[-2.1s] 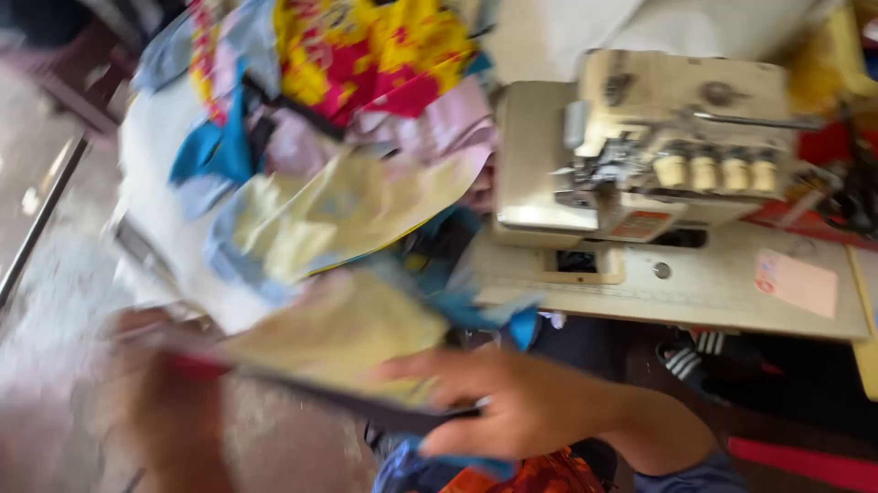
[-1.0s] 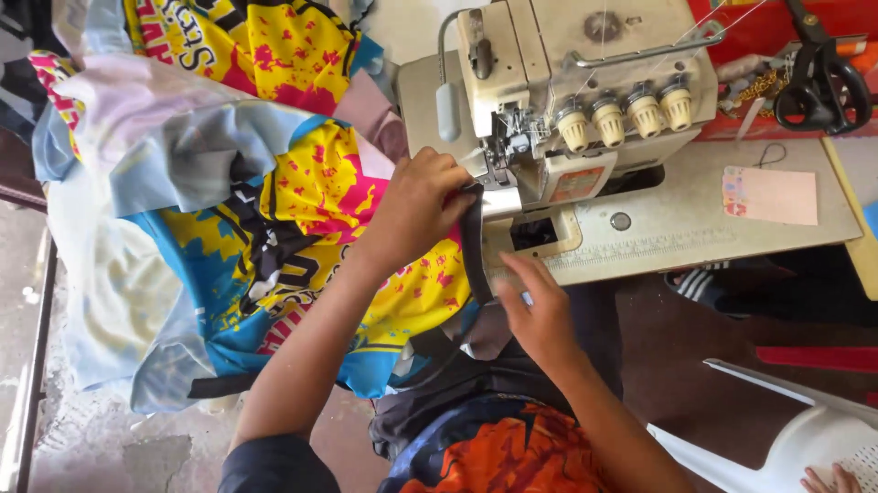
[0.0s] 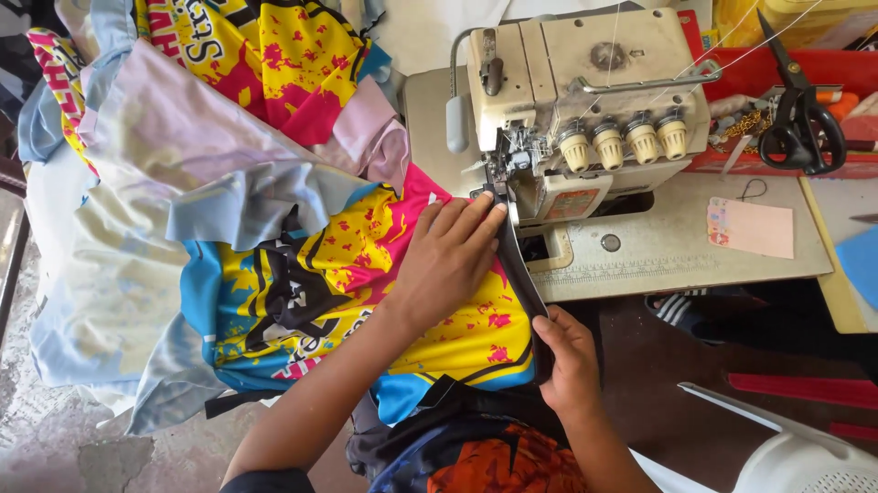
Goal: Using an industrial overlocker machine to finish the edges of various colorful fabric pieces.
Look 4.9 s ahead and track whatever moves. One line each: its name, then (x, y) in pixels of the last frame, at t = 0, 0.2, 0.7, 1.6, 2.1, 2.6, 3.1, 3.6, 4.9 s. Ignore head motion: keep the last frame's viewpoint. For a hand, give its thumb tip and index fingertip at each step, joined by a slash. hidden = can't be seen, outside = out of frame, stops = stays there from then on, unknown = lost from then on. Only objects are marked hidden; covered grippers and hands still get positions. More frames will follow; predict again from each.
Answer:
yellow, pink and blue jersey with black trim: (281, 267) (282, 269) (293, 260) (305, 247) (316, 254) (296, 260) (284, 260) (287, 262) (313, 238)
left hand: (498, 241)/(503, 209) (499, 239)/(503, 206) (490, 255)/(498, 227) (492, 255)/(507, 222) (496, 244)/(505, 213) (495, 243)/(505, 215) (487, 244)/(496, 218) (485, 249)/(503, 213) (481, 255)/(501, 217)
right hand: (538, 319)/(534, 336) (535, 311)/(532, 326) (536, 332)/(530, 344) (514, 353)/(514, 354) (524, 350)/(525, 355) (519, 351)/(515, 353) (522, 350)/(521, 360) (546, 356)/(541, 366) (550, 327)/(543, 317)

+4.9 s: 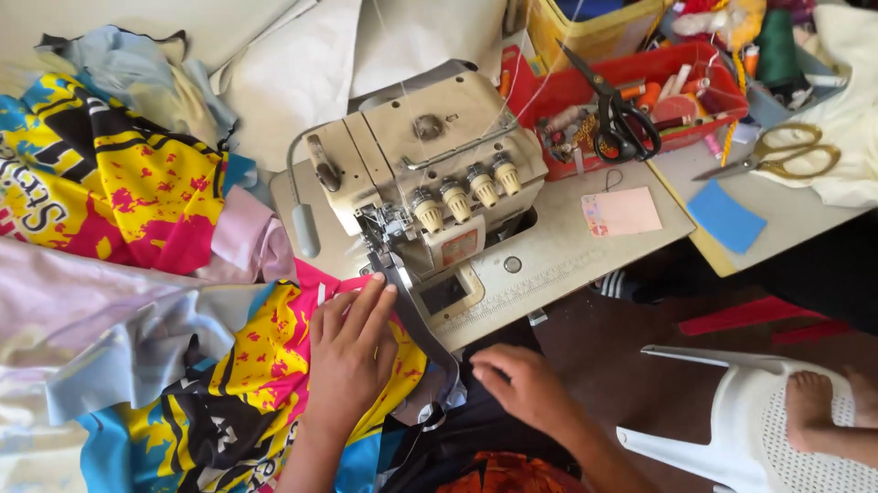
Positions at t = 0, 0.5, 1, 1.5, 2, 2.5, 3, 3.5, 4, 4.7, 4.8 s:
yellow, pink and blue jersey with black trim: (199, 383) (234, 359) (287, 312) (238, 355) (214, 375) (177, 392) (182, 401) (177, 406) (183, 394) stops
left hand: (386, 332)/(391, 293) (397, 325)/(393, 290) (397, 318)/(384, 292) (401, 320)/(389, 291) (400, 322)/(391, 293) (397, 323)/(392, 292) (395, 323)/(392, 291) (389, 328)/(382, 301) stops
right hand: (479, 372)/(472, 364) (498, 311)/(490, 305) (496, 288)/(489, 288) (487, 296)/(481, 292) (484, 296)/(479, 295) (478, 296)/(474, 293) (412, 342)/(414, 329) (442, 371)/(450, 382) (457, 384)/(460, 392) (469, 394)/(467, 399) (470, 395)/(466, 397)

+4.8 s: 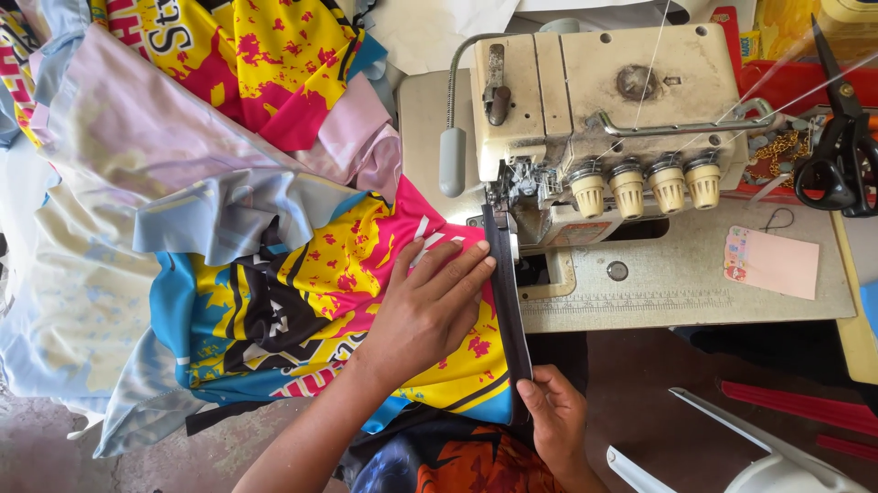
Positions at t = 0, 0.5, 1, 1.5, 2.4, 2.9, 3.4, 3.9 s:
yellow, pink and blue jersey with black trim: (261, 274) (262, 268) (250, 269) (239, 260) (188, 282) (195, 285) (269, 265) (250, 253)
black scissors: (840, 137) (840, 137) (840, 137) (840, 137) (825, 254) (476, 362) (653, 405) (839, 145)
left hand: (475, 290)/(491, 263) (466, 226)/(482, 194) (442, 124)/(450, 96) (438, 127)/(442, 107) (379, 240)/(378, 240) (386, 248)/(386, 258) (352, 328)/(329, 288) (237, 264)/(244, 258)
right hand: (523, 383)/(515, 381) (514, 345)/(510, 341) (501, 297)/(502, 295) (801, 225)/(801, 215) (820, 280)/(802, 288) (519, 406)/(487, 393) (674, 448)/(630, 392) (837, 183)/(860, 154)

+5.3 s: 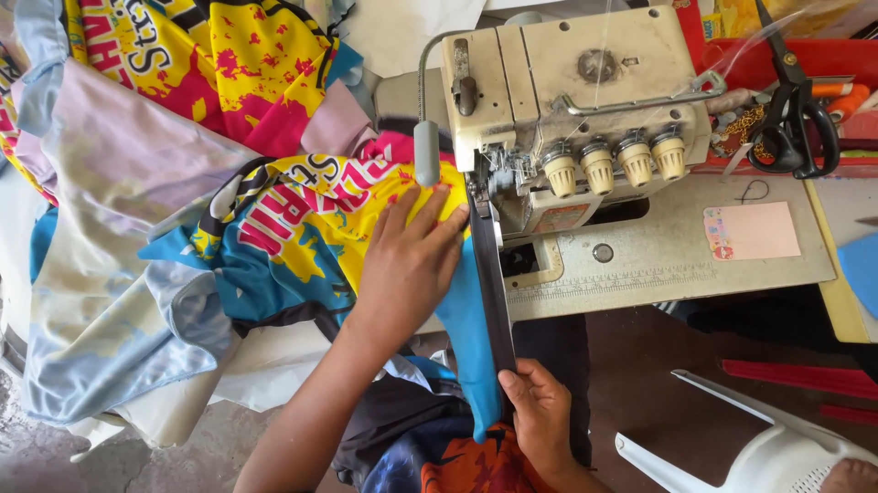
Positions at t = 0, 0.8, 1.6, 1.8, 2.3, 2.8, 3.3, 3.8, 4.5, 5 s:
yellow, pink and blue jersey with black trim: (247, 246) (231, 243) (242, 225) (242, 225) (233, 226) (237, 226) (222, 264) (226, 265) (239, 261) (231, 265)
left hand: (457, 236)/(464, 208) (417, 106)/(422, 87) (472, 250)/(474, 222) (464, 210)/(470, 183) (440, 148)/(442, 122) (439, 333)/(433, 290) (379, 413)/(359, 390) (456, 432)/(442, 448) (475, 319)/(473, 275) (477, 318)/(484, 247)
right hand: (505, 373)/(499, 374) (495, 321)/(498, 319) (500, 332)/(497, 328) (499, 309)/(494, 302) (499, 273)/(495, 271) (517, 289)/(491, 267) (521, 328)/(504, 316) (488, 336)/(471, 340) (503, 329)/(498, 264) (514, 335)/(502, 247)

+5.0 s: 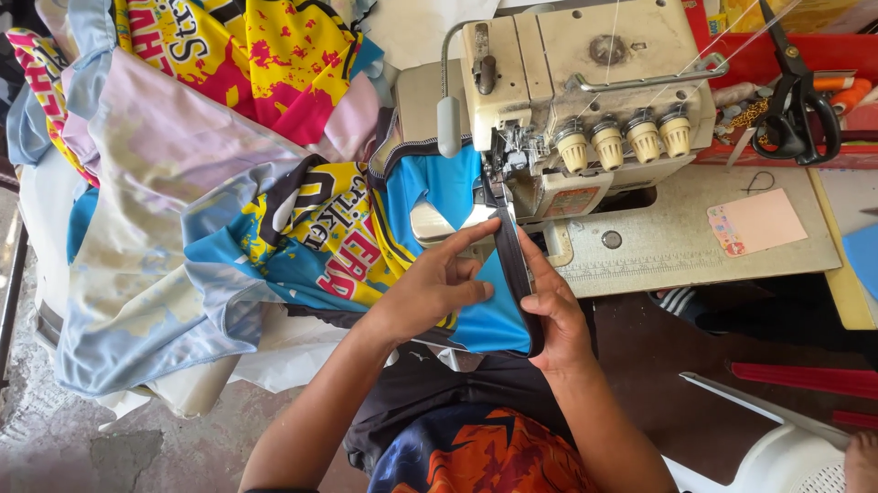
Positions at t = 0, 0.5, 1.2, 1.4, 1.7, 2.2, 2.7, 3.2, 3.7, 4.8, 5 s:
yellow, pink and blue jersey with black trim: (261, 233) (257, 230) (265, 230) (264, 231) (259, 230) (245, 227) (236, 213) (263, 250) (276, 242) (261, 248) (256, 248)
left hand: (489, 290)/(495, 225) (486, 279)/(495, 218) (473, 282)/(487, 230) (467, 274)/(483, 230) (459, 234)/(484, 220) (431, 306)/(425, 290) (315, 289)/(312, 299) (491, 349)/(478, 360) (480, 230)/(484, 209) (374, 310)/(369, 305) (389, 373)/(397, 367)
right hand: (523, 304)/(512, 224) (525, 299)/(517, 222) (511, 314)/(534, 270) (514, 314)/(536, 275) (509, 279)/(542, 237) (498, 235)/(532, 196) (452, 273)/(433, 256) (494, 330)/(496, 333) (511, 322)/(510, 328) (496, 233)/(492, 257) (496, 234)/(492, 256)

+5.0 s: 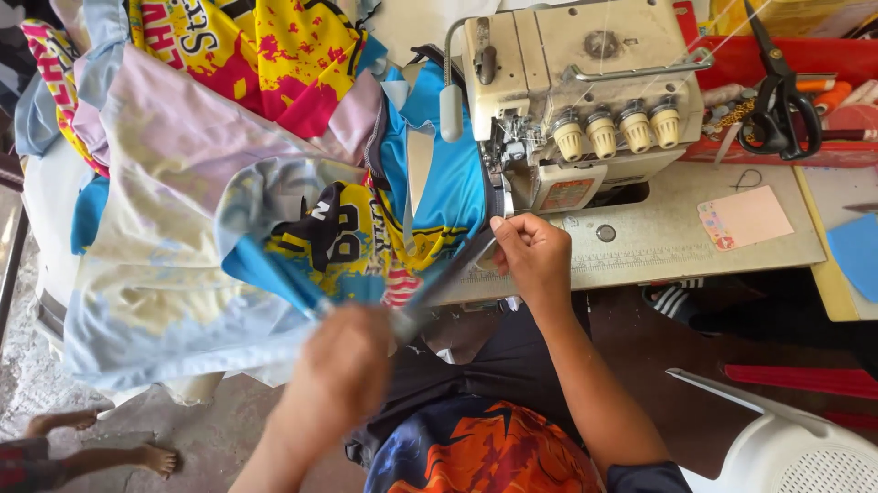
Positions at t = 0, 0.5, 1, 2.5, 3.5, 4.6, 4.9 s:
yellow, pink and blue jersey with black trim: (268, 226) (289, 245) (307, 253) (286, 233) (271, 230) (260, 253) (248, 256)
left hand: (394, 347)/(402, 342) (473, 255)/(479, 230) (474, 209)/(479, 177) (485, 196)/(483, 166) (477, 141)/(468, 113) (374, 182)/(368, 194) (386, 218)/(375, 243)
right hand: (497, 220)/(492, 242) (488, 326)/(493, 335) (518, 329)/(516, 331) (504, 233)/(493, 239) (502, 196)/(516, 224) (753, 126)/(786, 111) (762, 115)/(792, 128)

